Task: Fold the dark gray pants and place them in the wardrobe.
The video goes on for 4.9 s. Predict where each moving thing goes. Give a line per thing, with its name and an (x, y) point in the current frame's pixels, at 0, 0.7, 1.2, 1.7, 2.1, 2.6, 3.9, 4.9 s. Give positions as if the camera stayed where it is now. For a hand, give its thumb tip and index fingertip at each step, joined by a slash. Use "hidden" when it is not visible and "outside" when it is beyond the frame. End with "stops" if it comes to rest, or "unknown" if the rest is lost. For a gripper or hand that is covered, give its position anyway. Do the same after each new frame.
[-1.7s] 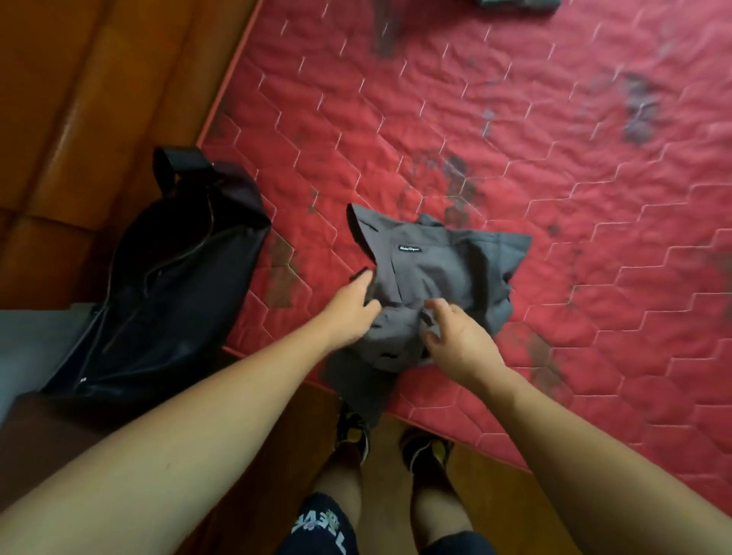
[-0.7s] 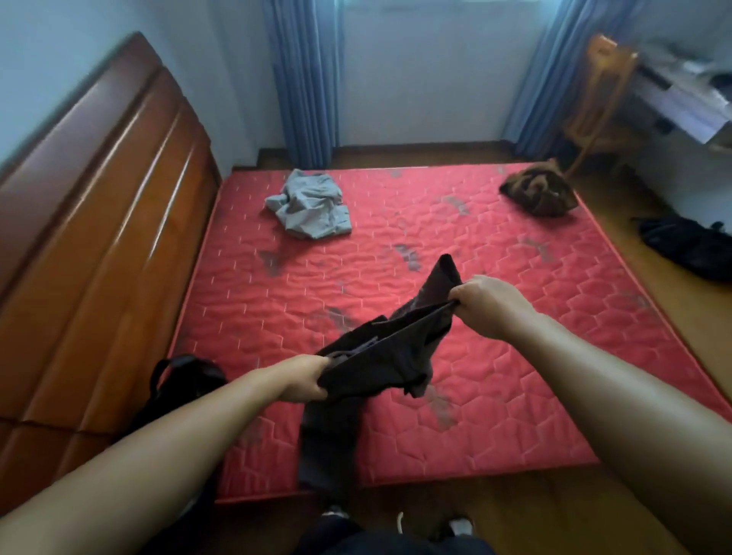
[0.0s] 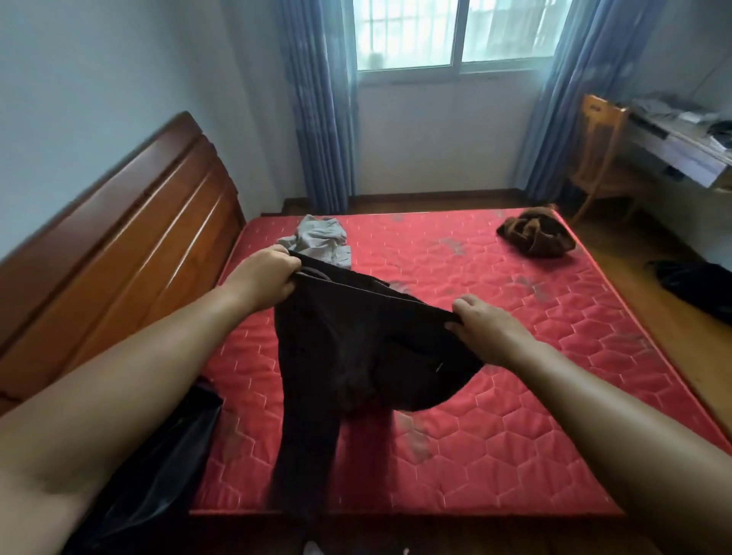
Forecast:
dark gray pants: (355, 349) (333, 369) (329, 335) (330, 305) (326, 267) (340, 244) (328, 233) (333, 268)
left hand: (289, 282)/(288, 282) (247, 272)/(257, 268) (238, 279)/(229, 271) (260, 227)/(241, 238) (251, 171)/(236, 168) (248, 137)/(258, 138) (327, 147)/(334, 129) (293, 197)/(299, 164)
right hand: (450, 325)/(460, 322) (427, 365)/(428, 375) (436, 293)/(427, 293) (431, 251)/(428, 257) (448, 200)/(432, 187) (465, 153)/(450, 147) (397, 190)/(411, 212) (392, 165)/(384, 175)

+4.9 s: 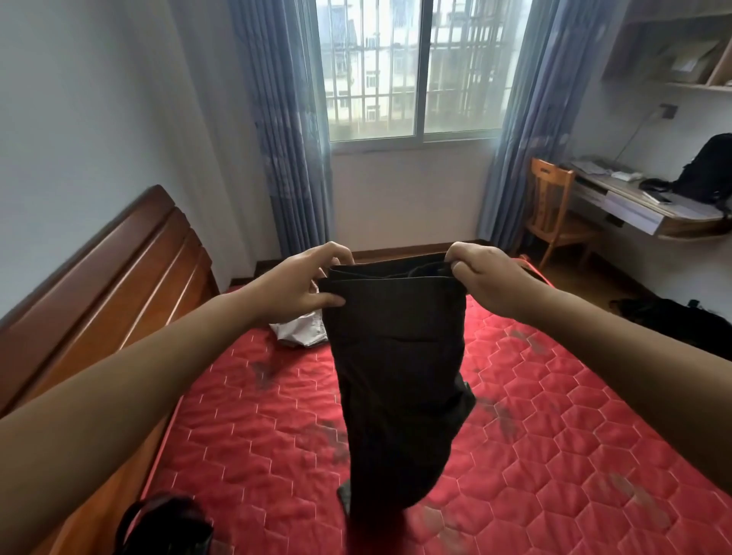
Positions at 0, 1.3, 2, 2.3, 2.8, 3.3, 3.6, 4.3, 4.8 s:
dark gray pants: (400, 383) (393, 362) (408, 348) (415, 323) (455, 291) (486, 305) (516, 304) (518, 310) (555, 324)
left hand: (343, 302)/(352, 267) (360, 269)/(349, 262) (405, 255)/(403, 247) (402, 209)/(404, 201) (427, 188)/(430, 179) (434, 210)/(443, 197) (468, 211)/(472, 202) (495, 196)/(490, 186) (504, 225)/(502, 217)
right hand: (455, 263)/(445, 273) (449, 276)/(466, 265) (431, 271)/(436, 236) (477, 358)/(472, 361) (473, 318)/(467, 316) (499, 309)/(486, 303) (512, 310)/(506, 297) (504, 324)/(504, 332) (508, 269)/(486, 243)

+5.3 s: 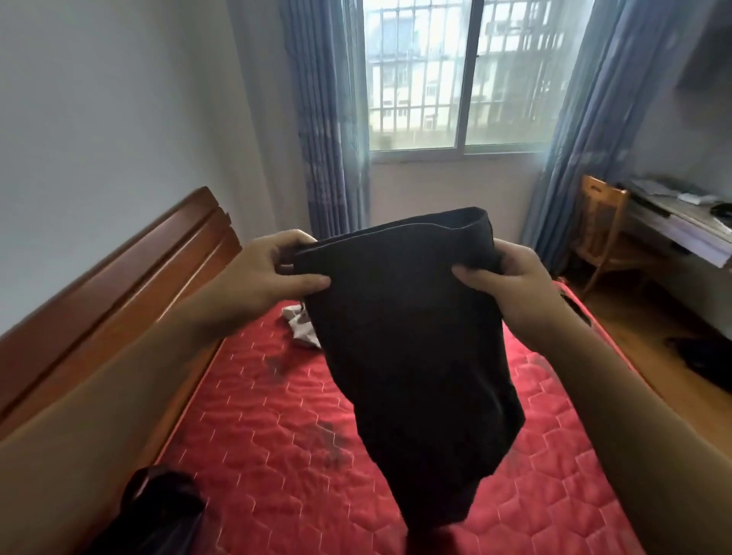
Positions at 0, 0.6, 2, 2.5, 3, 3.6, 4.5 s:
dark gray pants: (417, 355) (503, 271) (439, 426) (433, 459) (433, 464) (433, 474) (432, 494)
left hand: (324, 285)/(327, 263) (400, 159)/(396, 118) (413, 384)/(407, 370) (415, 462)/(401, 461) (415, 470)/(407, 457) (415, 491)/(414, 496) outside
right hand: (456, 270)/(448, 253) (618, 193)/(610, 154) (460, 396)/(461, 386) (453, 466)/(465, 461) (453, 475)/(458, 469) (449, 507)/(446, 508) outside

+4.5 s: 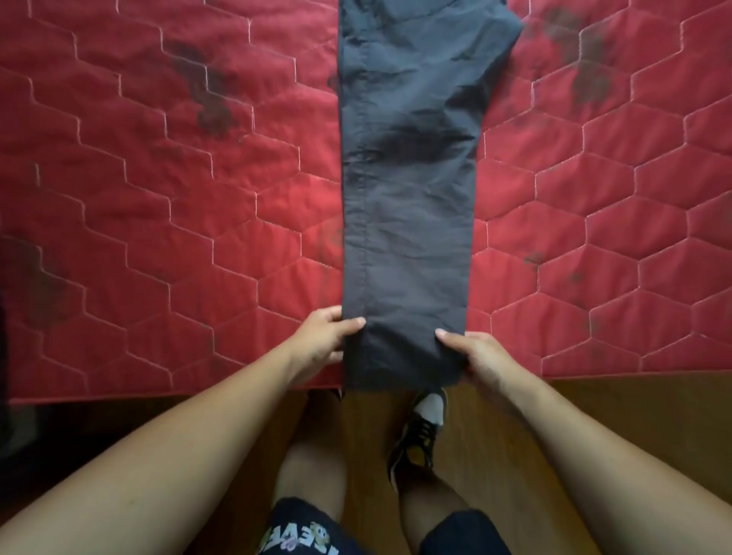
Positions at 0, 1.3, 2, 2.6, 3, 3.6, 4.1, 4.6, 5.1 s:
dark gray pants: (409, 166) (409, 187) (407, 117) (410, 145) (419, 141) stops
left hand: (364, 323)/(370, 316) (355, 421)/(376, 411) (366, 265)/(364, 257) (362, 276)/(357, 261) (388, 195)/(381, 154) (398, 78)/(389, 58) outside outside (373, 162)/(369, 123)
right hand: (432, 334)/(427, 342) (463, 435)/(443, 434) (446, 270)/(451, 267) (442, 272)/(451, 254) (411, 185)/(424, 143) (415, 77)/(427, 41) outside outside (439, 167)/(446, 132)

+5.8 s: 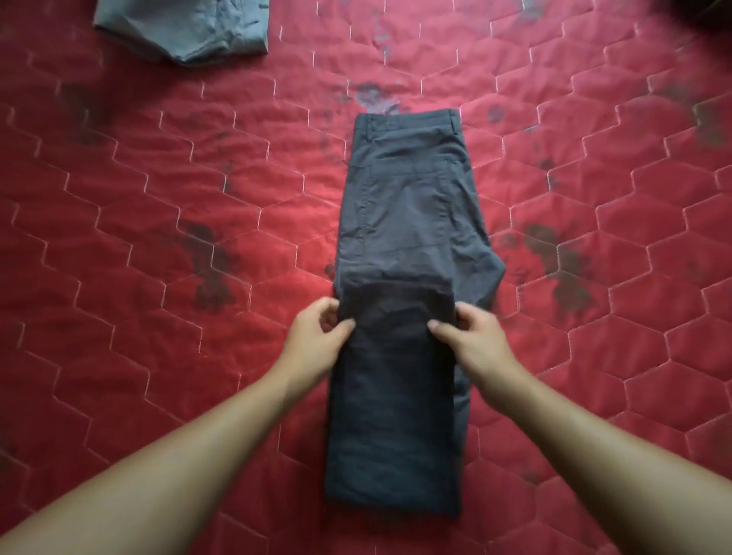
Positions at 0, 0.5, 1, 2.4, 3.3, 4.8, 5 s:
dark gray pants: (406, 298) (409, 280) (410, 278) (406, 338) (405, 315) (407, 333) (407, 333)
left hand: (351, 326)/(354, 320) (355, 346)/(351, 342) (363, 397)/(366, 389) (336, 355)/(346, 338) (349, 307)/(355, 285) (383, 416)/(383, 375) (383, 329)/(378, 292)
right hand: (428, 330)/(424, 320) (435, 333)/(437, 334) (430, 360)/(424, 357) (432, 358)/(422, 348) (422, 291)/(412, 295) (413, 397)/(420, 356) (406, 314)/(412, 281)

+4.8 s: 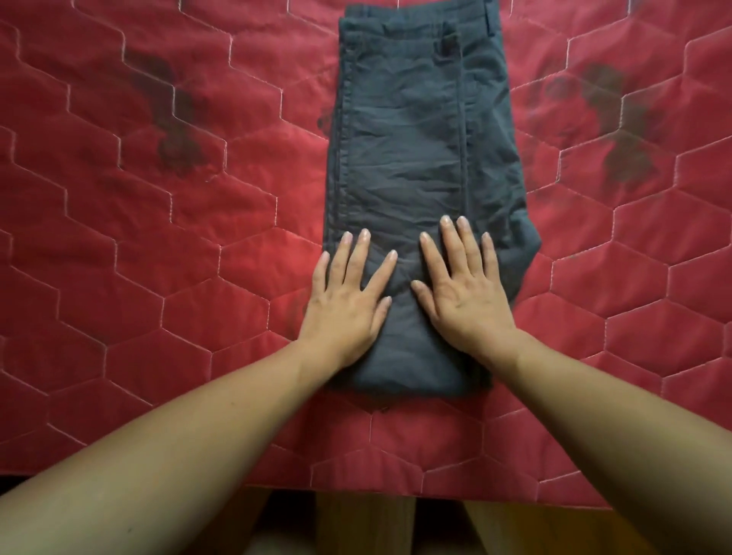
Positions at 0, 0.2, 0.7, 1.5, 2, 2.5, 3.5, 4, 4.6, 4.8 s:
dark gray pants: (421, 200) (421, 200) (421, 200) (416, 191) (419, 207) (419, 207) (424, 211) (423, 152) (432, 92) (429, 115)
left hand: (384, 298)/(385, 255) (388, 200)/(384, 155) (394, 96)/(388, 41) (356, 17)/outside (384, 159)/(376, 108) (358, 356)/(357, 289) (341, 371)/(354, 354) (358, 251)/(356, 221) (358, 59)/(360, 37) (357, 124)/(358, 111)
right hand: (419, 280)/(429, 236) (417, 183)/(428, 142) (414, 92)/(432, 40) (457, 6)/outside (425, 162)/(447, 115) (444, 361)/(452, 299) (489, 386)/(456, 336) (479, 207)/(476, 213) (495, 70)/(491, 52) (483, 99)/(479, 84)

